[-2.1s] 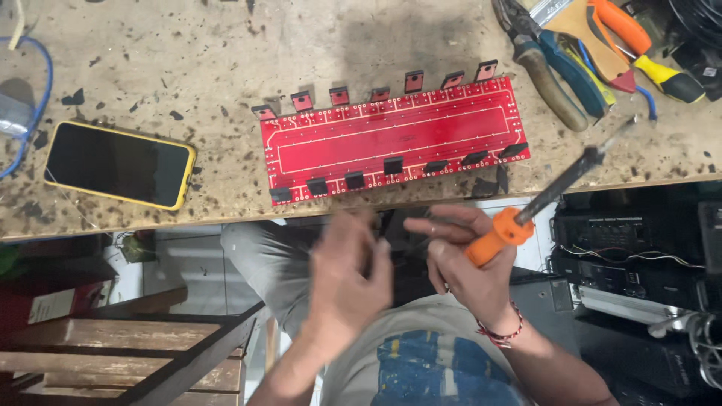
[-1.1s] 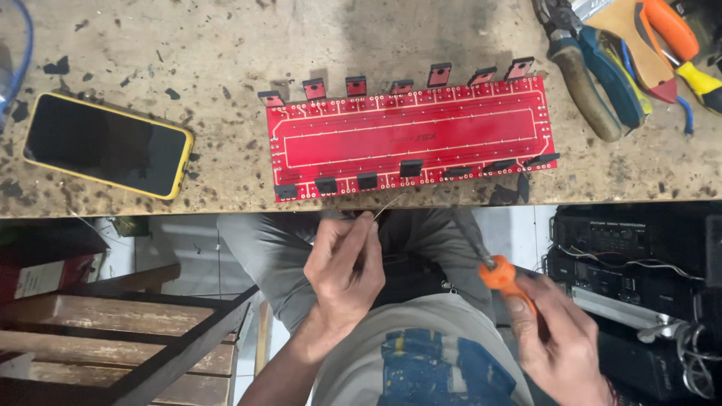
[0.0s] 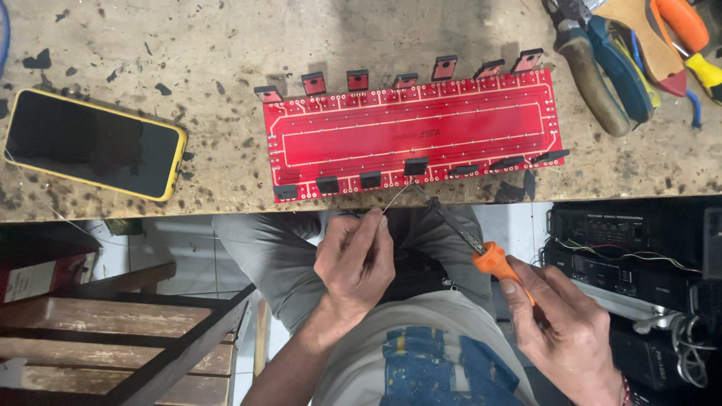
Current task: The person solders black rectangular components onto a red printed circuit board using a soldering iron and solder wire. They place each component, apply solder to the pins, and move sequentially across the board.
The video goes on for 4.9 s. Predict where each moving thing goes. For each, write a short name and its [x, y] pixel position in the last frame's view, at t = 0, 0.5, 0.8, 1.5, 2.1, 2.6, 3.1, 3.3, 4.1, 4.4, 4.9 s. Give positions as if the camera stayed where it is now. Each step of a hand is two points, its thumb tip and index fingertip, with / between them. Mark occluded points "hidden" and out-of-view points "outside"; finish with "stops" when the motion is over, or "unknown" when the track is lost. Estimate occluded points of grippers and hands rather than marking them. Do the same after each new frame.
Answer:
orange-handled soldering iron: [485, 253] [487, 252] [488, 252] [488, 252] [487, 252] [488, 252] [488, 251] [488, 252] [490, 253] [500, 259] [477, 261]
thin solder wire: [391, 202] [392, 202] [393, 200] [396, 198] [399, 196] [401, 195] [402, 192] [403, 191] [404, 192] [352, 201] hidden
left hand: [378, 217]/[376, 211] [380, 216]/[377, 210] [380, 215]/[378, 209] [383, 213]/[382, 209] [385, 208]/[388, 203] [388, 202]/[392, 200] [390, 201]/[394, 196] [392, 201]/[395, 196] [395, 199]/[398, 194] [334, 215]/[346, 203] [360, 190]/[359, 160]
right hand: [510, 286]/[510, 264] [510, 290]/[519, 266] [508, 286]/[519, 267] [510, 286]/[517, 267] [506, 286]/[519, 268] [506, 286]/[519, 268] [506, 287]/[518, 267] [505, 287]/[518, 268] [507, 287]/[520, 271] [521, 292]/[532, 273] [498, 293]/[506, 274]

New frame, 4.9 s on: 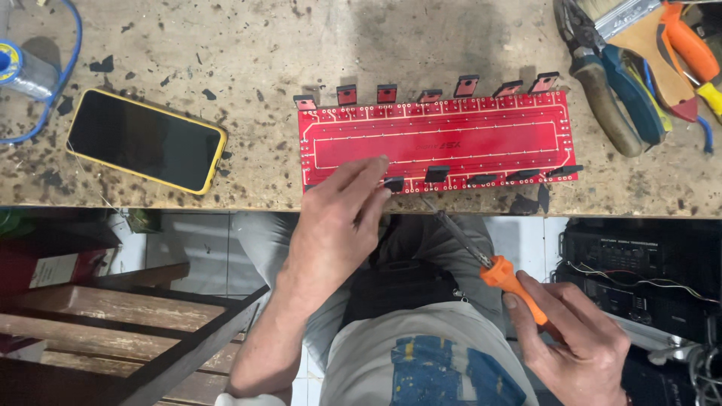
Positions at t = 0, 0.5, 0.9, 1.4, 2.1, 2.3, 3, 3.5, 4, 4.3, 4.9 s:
orange-handled soldering iron: [492, 265] [491, 267] [489, 267] [489, 267] [495, 269] [513, 268] [479, 242] [468, 268] [462, 261] stops
thin solder wire: hidden hidden hidden hidden [334, 198] [339, 202] [355, 214] [365, 221] [372, 209] stops
left hand: [385, 191]/[386, 163] [393, 184]/[400, 170] [394, 178]/[397, 165] [393, 175]/[397, 162] [358, 198]/[336, 171] [402, 291]/[415, 271] [388, 290]/[401, 290] [355, 232]/[356, 227] [359, 223]/[360, 217] [358, 220]/[360, 212] [361, 217]/[364, 213]
right hand: [511, 297]/[520, 278] [512, 298]/[518, 280] [511, 299]/[519, 280] [511, 301]/[519, 282] [515, 299]/[523, 282] [507, 302]/[532, 329] [478, 284]/[504, 300] [488, 303]/[492, 274] [483, 295]/[486, 268] stops

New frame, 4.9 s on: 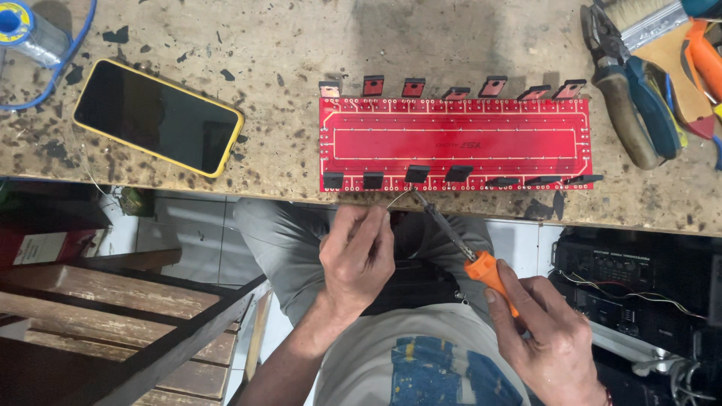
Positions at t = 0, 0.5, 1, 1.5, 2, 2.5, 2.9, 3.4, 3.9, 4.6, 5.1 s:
orange-handled soldering iron: [475, 261] [476, 261] [476, 260] [477, 260] [477, 260] [477, 261] [486, 265] [468, 264] [497, 261] [493, 264] [499, 266]
thin solder wire: [395, 201] [399, 198] [402, 197] [403, 196] [405, 194] [406, 192] [401, 195] [361, 209] [359, 169] [359, 167] hidden
left hand: [380, 211]/[384, 208] [385, 209]/[389, 205] [388, 206]/[391, 202] [388, 205]/[393, 201] [391, 204]/[396, 198] [390, 200]/[398, 195] [391, 204]/[391, 197] [338, 221]/[351, 207] [366, 185]/[365, 155] [371, 179]/[368, 157] [375, 187]/[379, 171]
right hand: [495, 296]/[500, 269] [494, 298]/[499, 270] [493, 296]/[499, 269] [496, 295]/[502, 270] [495, 295]/[500, 269] [495, 296]/[500, 270] [501, 299]/[511, 273] [489, 299]/[493, 272] [503, 296]/[521, 272] [501, 298]/[518, 273] [506, 299]/[524, 275]

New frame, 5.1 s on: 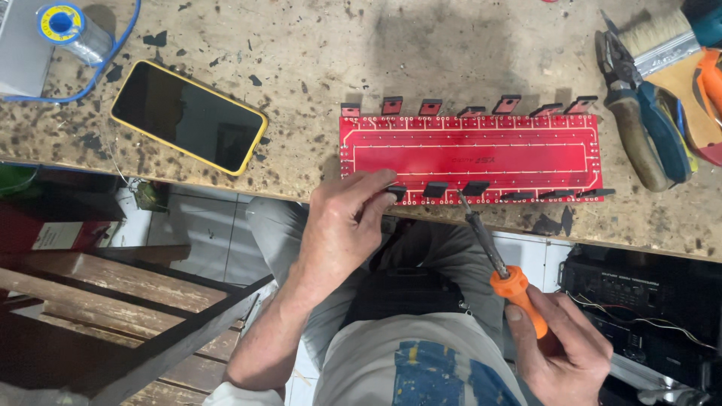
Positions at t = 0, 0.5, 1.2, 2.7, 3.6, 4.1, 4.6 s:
orange-handled soldering iron: [505, 276] [502, 280] [499, 280] [468, 278] [477, 267] [456, 279] [448, 270]
left hand: [389, 192]/[395, 177] [389, 183]/[398, 170] [388, 180]/[391, 168] [428, 313]/[450, 317] [416, 310]/[427, 291] [349, 232]/[352, 227] [354, 224]/[356, 217]
right hand: [511, 309]/[530, 287] [508, 314]/[525, 292] [506, 315]/[524, 293] [447, 308]/[452, 278] [441, 295]/[444, 285] [472, 316]/[481, 285] [465, 303]/[472, 276]

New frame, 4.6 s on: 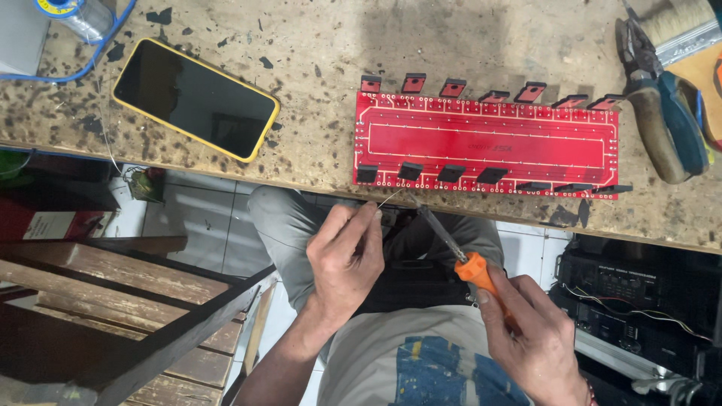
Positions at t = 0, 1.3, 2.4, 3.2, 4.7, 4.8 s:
thin solder wire: [387, 200] [392, 194] [397, 190] stops
left hand: [373, 213]/[376, 206] [377, 203]/[381, 200] [381, 197]/[389, 197] [376, 201]/[389, 197] [379, 197]/[383, 187] [379, 195]/[382, 187]

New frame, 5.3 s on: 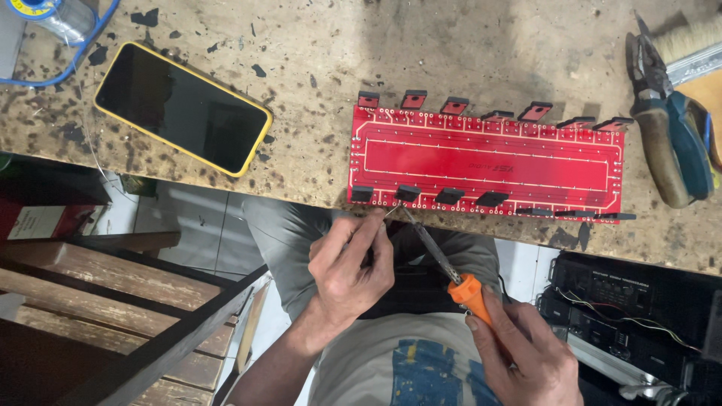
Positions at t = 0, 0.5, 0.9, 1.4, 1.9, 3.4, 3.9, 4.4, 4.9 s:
orange-handled soldering iron: [459, 283] [461, 284] [482, 298] [483, 291] [484, 292] [471, 300] [468, 301] stops
thin solder wire: [391, 212] [390, 213] [362, 221] [328, 188] [324, 186] [338, 208] stops
left hand: [374, 220]/[380, 213] [373, 219]/[380, 210] [349, 228]/[350, 214] [358, 201]/[357, 170] [354, 193]/[346, 168] [365, 215]/[359, 192] [365, 209]/[359, 193] stops
right hand: [474, 321]/[486, 289] [477, 322]/[486, 292] [494, 327]/[508, 310] [491, 332]/[507, 302] [490, 334]/[508, 302] [478, 337]/[494, 309] [476, 336]/[488, 308] stops

